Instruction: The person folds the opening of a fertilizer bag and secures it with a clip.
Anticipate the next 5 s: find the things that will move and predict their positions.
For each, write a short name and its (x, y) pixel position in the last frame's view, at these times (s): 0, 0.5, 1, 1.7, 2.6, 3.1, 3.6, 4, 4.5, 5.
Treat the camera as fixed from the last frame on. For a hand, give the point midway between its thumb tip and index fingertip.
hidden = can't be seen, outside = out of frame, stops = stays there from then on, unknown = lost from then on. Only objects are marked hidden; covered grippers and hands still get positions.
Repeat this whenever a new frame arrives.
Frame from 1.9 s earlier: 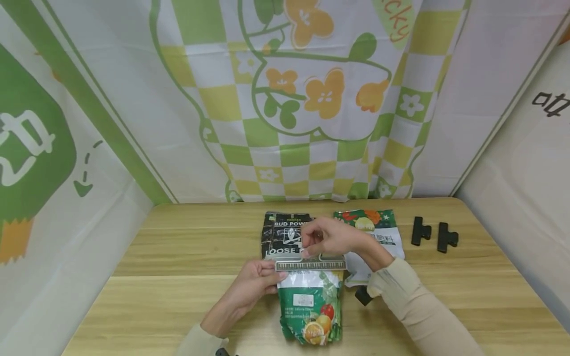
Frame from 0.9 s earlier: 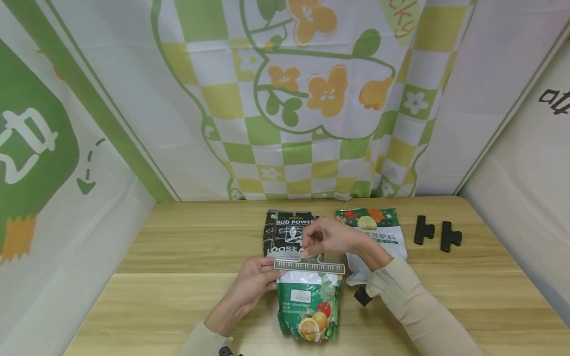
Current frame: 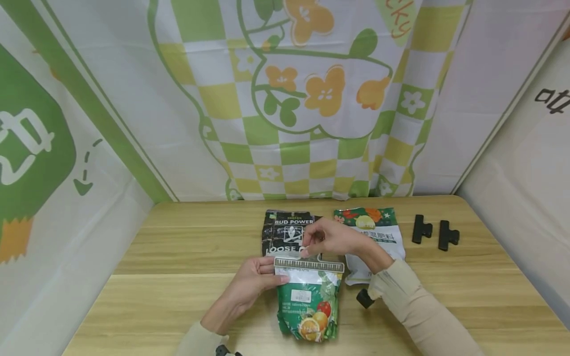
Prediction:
green fertilizer bag with fruit print: (308, 305) (308, 305) (308, 304) (308, 301) (308, 301) (305, 301) (303, 294) (292, 282) (271, 267) (255, 253)
piano-key patterned clip: (309, 263) (308, 265) (307, 263) (305, 261) (304, 261) (303, 261) (302, 253) (290, 242) (268, 228) (254, 217)
left hand: (281, 267) (280, 266) (279, 264) (277, 260) (275, 261) (276, 261) (273, 254) (262, 245) (241, 234) (228, 221)
right hand: (296, 252) (295, 254) (293, 253) (301, 245) (323, 309) (305, 302) (304, 295) (293, 286) (275, 273) (257, 262)

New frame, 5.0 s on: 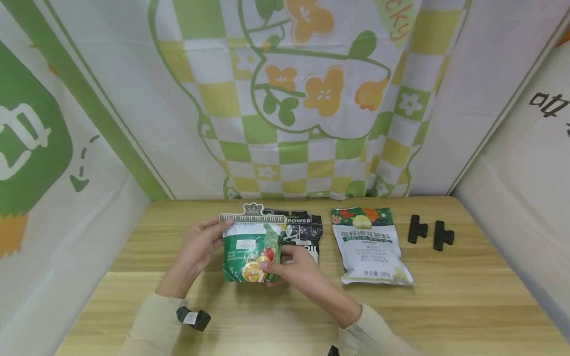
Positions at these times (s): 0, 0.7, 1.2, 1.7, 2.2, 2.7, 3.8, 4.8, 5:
green fertilizer bag with fruit print: (252, 251) (229, 248) (221, 246) (219, 244) stops
piano-key patterned clip: (252, 216) (231, 216) (223, 217) (222, 217) stops
black and white Loose Soil bag: (298, 235) (298, 235) (298, 235) (298, 235) (298, 235) (298, 235) (298, 235) (289, 244) (290, 244)
left hand: (225, 219) (207, 218) (200, 221) (198, 224) (192, 226) (190, 226) (227, 217) (258, 230) (254, 232)
right hand: (255, 260) (231, 252) (225, 250) (223, 248) (224, 248) (225, 248) (274, 243) (309, 232) (308, 234)

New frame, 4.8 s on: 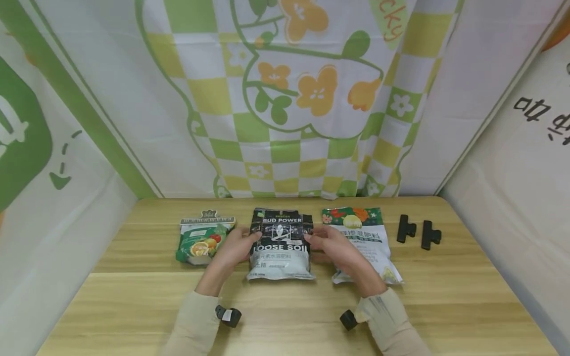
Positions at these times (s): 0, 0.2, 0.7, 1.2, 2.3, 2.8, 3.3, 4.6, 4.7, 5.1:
black and white Loose Soil bag: (281, 244) (281, 244) (284, 246) (285, 247) (287, 257) stops
left hand: (249, 230) (245, 231) (249, 235) (252, 232) (255, 263) (252, 265) (253, 259) (244, 250) stops
right hand: (300, 232) (299, 233) (301, 238) (302, 235) (312, 268) (311, 268) (307, 265) (303, 251) (304, 252) (308, 252)

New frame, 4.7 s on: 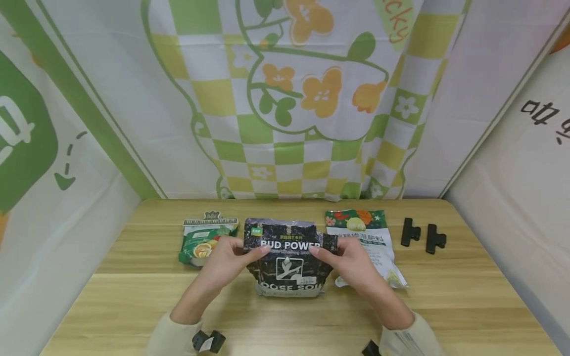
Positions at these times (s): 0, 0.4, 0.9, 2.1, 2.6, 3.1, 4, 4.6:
black and white Loose Soil bag: (289, 258) (289, 259) (289, 261) (289, 271) (289, 271) (289, 273) (290, 279) (290, 278)
left hand: (247, 252) (249, 253) (262, 236) (257, 254) (255, 256) (255, 258) (255, 254) (253, 252)

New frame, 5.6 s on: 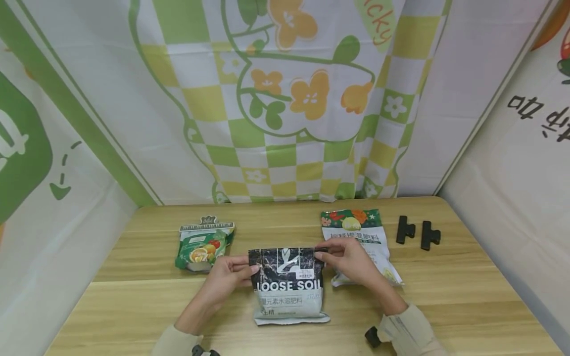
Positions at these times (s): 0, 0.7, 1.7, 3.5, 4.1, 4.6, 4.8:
right hand: (307, 251) (314, 244) (350, 233) (424, 231) (420, 234) unknown

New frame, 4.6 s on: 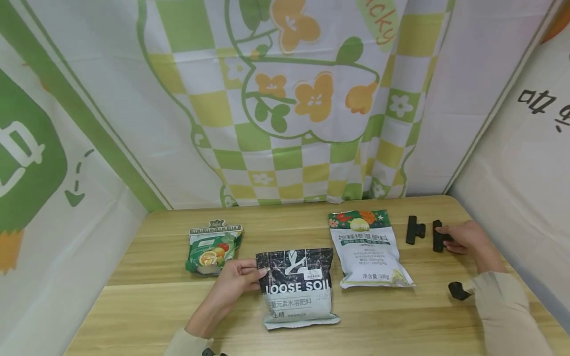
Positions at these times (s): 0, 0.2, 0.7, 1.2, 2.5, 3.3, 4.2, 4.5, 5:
black plastic clip: (438, 233) (438, 232) (423, 219) (403, 212) (353, 218) (328, 236) (314, 239) (307, 239) (304, 244)

